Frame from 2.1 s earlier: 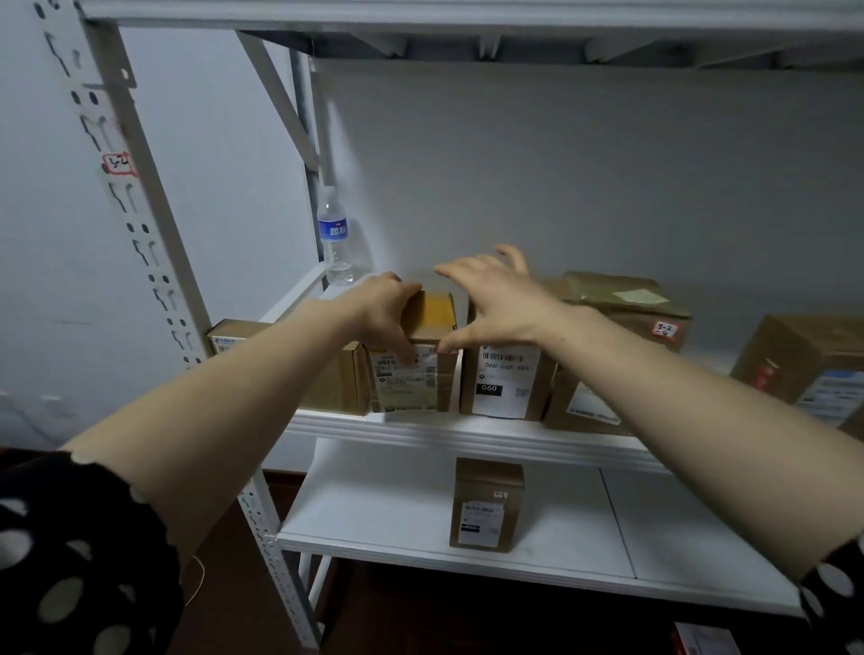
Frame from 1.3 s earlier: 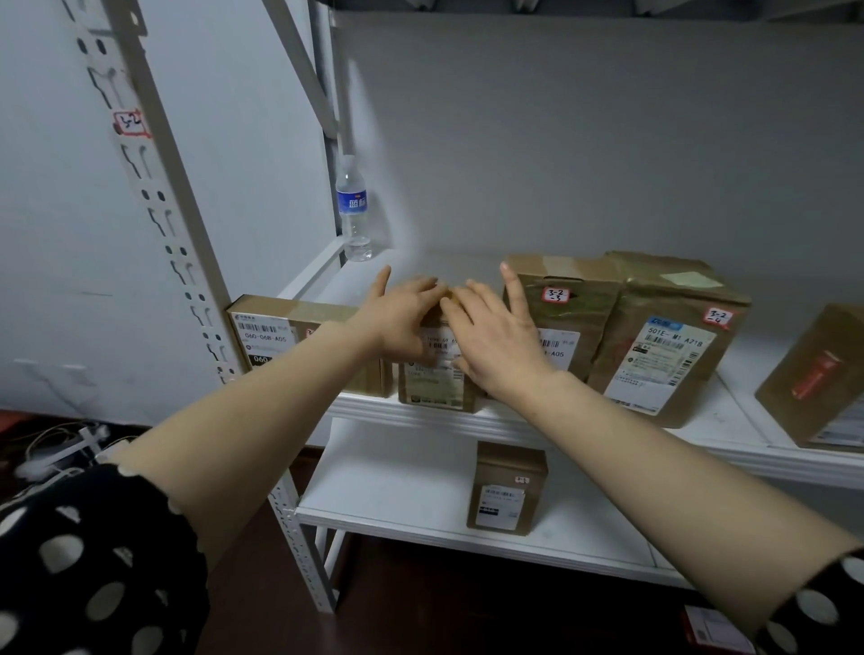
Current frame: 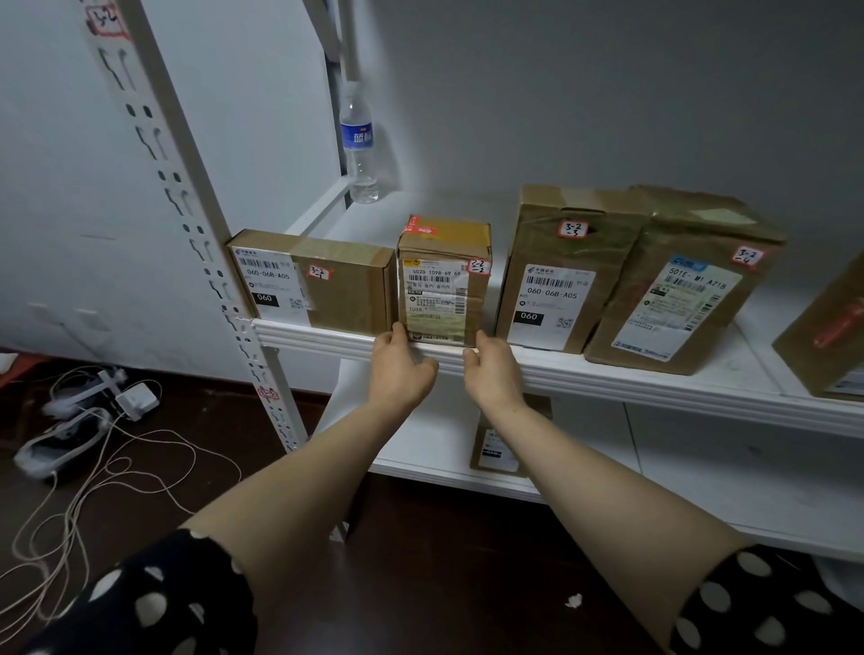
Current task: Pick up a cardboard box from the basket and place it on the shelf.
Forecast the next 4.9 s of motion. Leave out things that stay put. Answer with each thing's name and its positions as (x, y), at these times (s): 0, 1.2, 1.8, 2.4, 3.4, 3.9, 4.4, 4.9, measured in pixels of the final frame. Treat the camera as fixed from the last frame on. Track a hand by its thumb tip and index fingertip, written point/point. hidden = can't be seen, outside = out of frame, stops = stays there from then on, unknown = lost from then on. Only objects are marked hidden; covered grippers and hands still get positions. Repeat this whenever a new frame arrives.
left hand: (429, 360)/(411, 330) outside unknown
right hand: (470, 346)/(470, 344) outside unknown

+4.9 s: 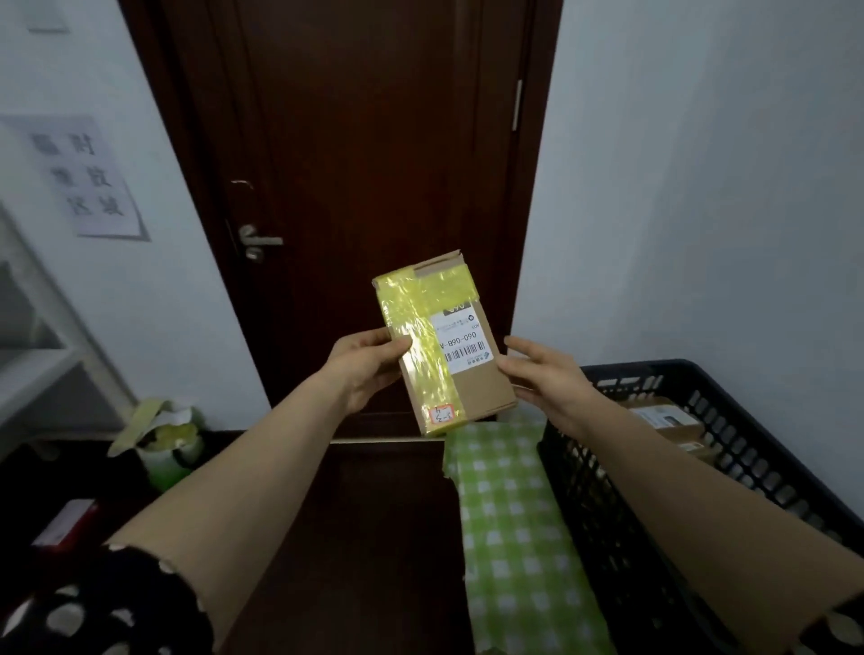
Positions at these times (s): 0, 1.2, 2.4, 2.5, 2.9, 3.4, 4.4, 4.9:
flat cardboard box with wide yellow tape: (443, 344) (331, 349) (214, 388) (164, 423) outside outside outside outside
left hand: (411, 346)/(410, 336) (307, 384)/(305, 367) (200, 452)/(196, 420) (151, 489)/(145, 458) outside outside outside outside
right hand: (495, 360)/(502, 341) (368, 374)/(384, 351) (275, 413)/(277, 384) (231, 444)/(238, 409) outside outside outside outside

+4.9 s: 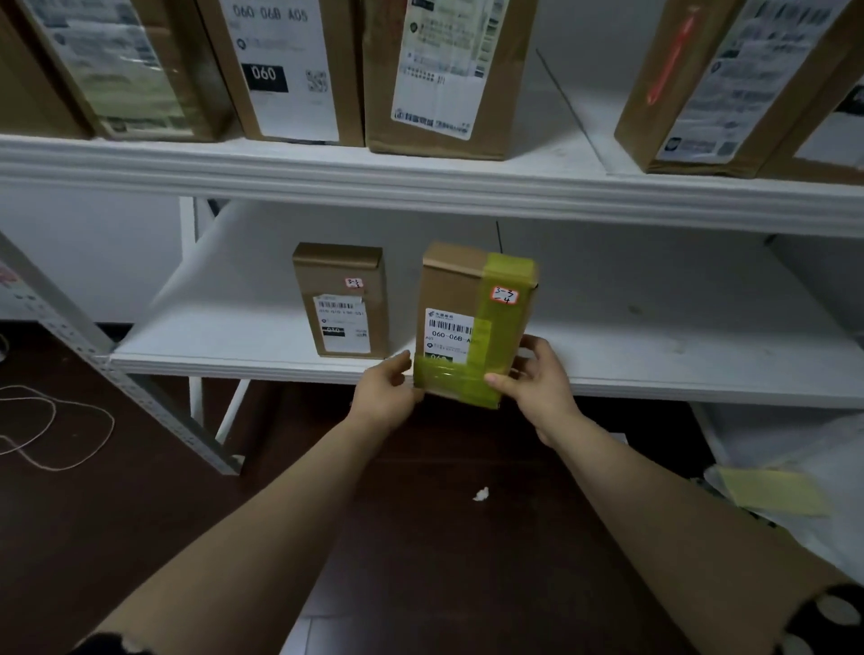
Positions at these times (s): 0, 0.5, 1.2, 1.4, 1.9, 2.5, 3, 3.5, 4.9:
flat cardboard box with wide yellow tape: (473, 327) (451, 318) (433, 308) (432, 306) (432, 305) (422, 311) stops
left hand: (419, 396)/(406, 353) (410, 379)/(417, 331) (417, 375)/(399, 343) (424, 376)/(409, 350) (422, 376)/(412, 353) (518, 402)/(501, 364) outside unknown
right hand: (486, 378)/(508, 343) (462, 358)/(479, 329) (449, 356)/(462, 324) (447, 355)/(460, 323) (444, 360)/(460, 328) (535, 404)/(561, 361) outside unknown

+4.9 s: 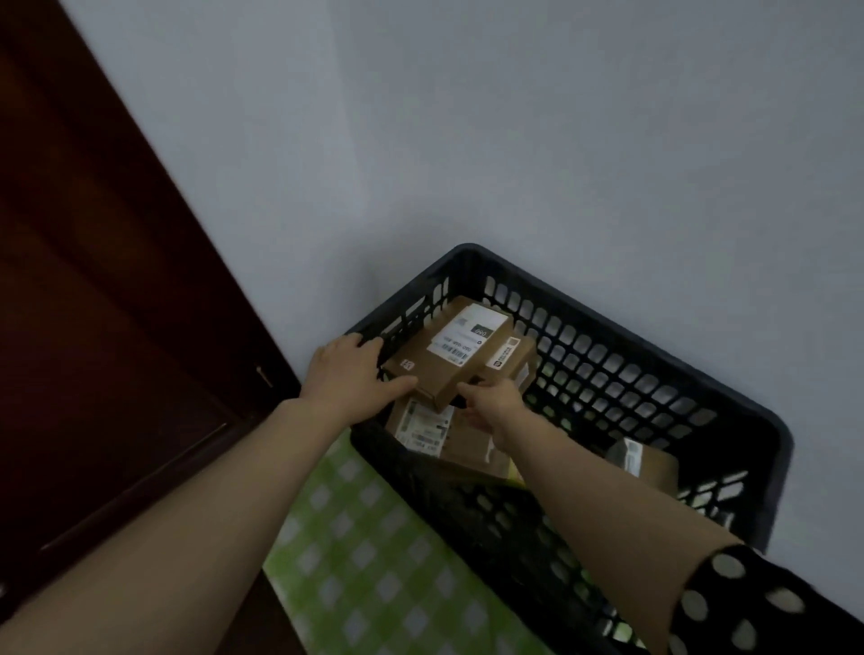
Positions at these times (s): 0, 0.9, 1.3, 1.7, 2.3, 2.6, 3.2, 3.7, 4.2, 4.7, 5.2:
flat plain cardboard box with white label: (450, 350) (449, 314) (383, 497) hidden hidden hidden hidden hidden hidden hidden hidden
left hand: (420, 375)/(383, 343) (365, 331)/(323, 252) (319, 467)/(278, 322) unknown
right hand: (456, 386)/(463, 392) (507, 366)/(508, 330) (469, 370)/(457, 227) unknown

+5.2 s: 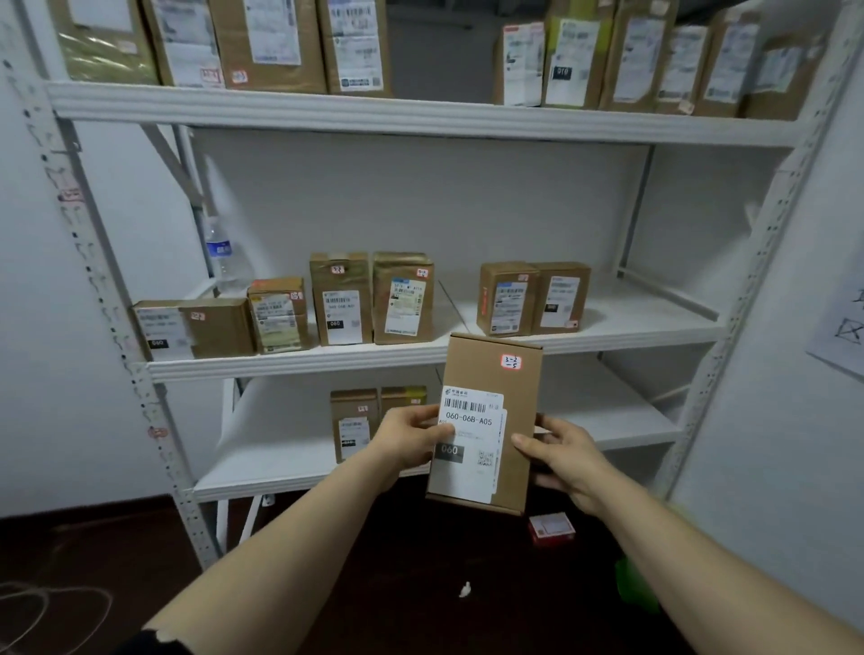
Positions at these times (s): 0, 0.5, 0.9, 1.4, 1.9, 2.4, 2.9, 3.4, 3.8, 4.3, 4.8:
flat plain cardboard box with white label: (485, 424) (478, 368) (469, 293) (474, 265) (474, 272) (467, 284) stops
left hand: (452, 431)/(452, 413) (463, 333)/(438, 288) (461, 268)/(462, 245) (466, 246)/(464, 226) (466, 254)/(465, 236) (461, 268)/(459, 255) (452, 268)/(459, 247) (443, 272)/(455, 244) (441, 269)/(453, 243) (444, 271)/(452, 242) (462, 264)/(466, 233)
right hand: (510, 439)/(516, 418) (500, 383)/(504, 364) (514, 314)/(507, 286) (510, 288)/(498, 259) (511, 284)/(497, 262) (508, 287)/(496, 258) (471, 272)/(464, 244) (471, 283)/(463, 244) (469, 282)/(462, 244) (468, 284)/(464, 242) (473, 274)/(486, 230)

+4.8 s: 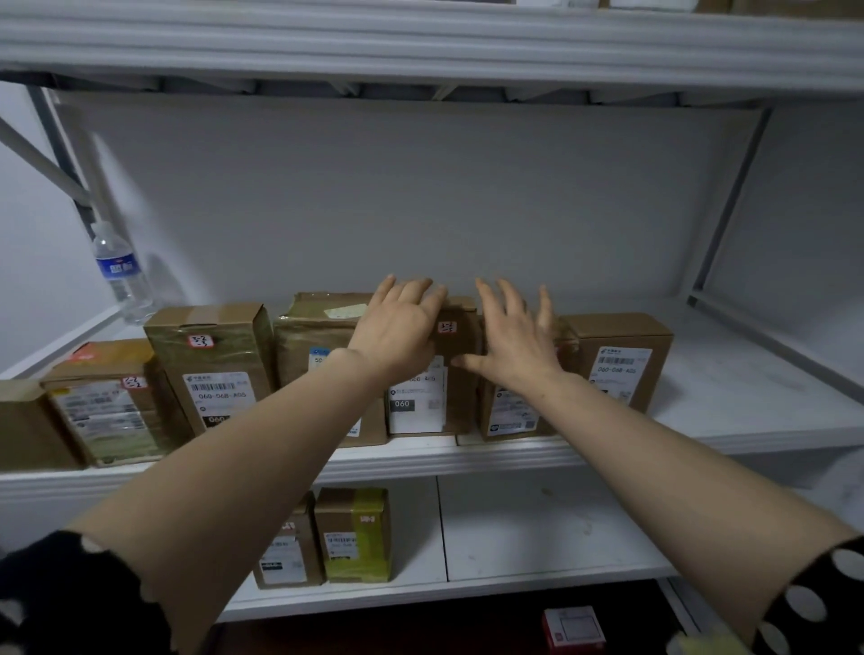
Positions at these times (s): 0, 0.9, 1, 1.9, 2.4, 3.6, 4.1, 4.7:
left hand: (431, 334)/(442, 274) outside unknown

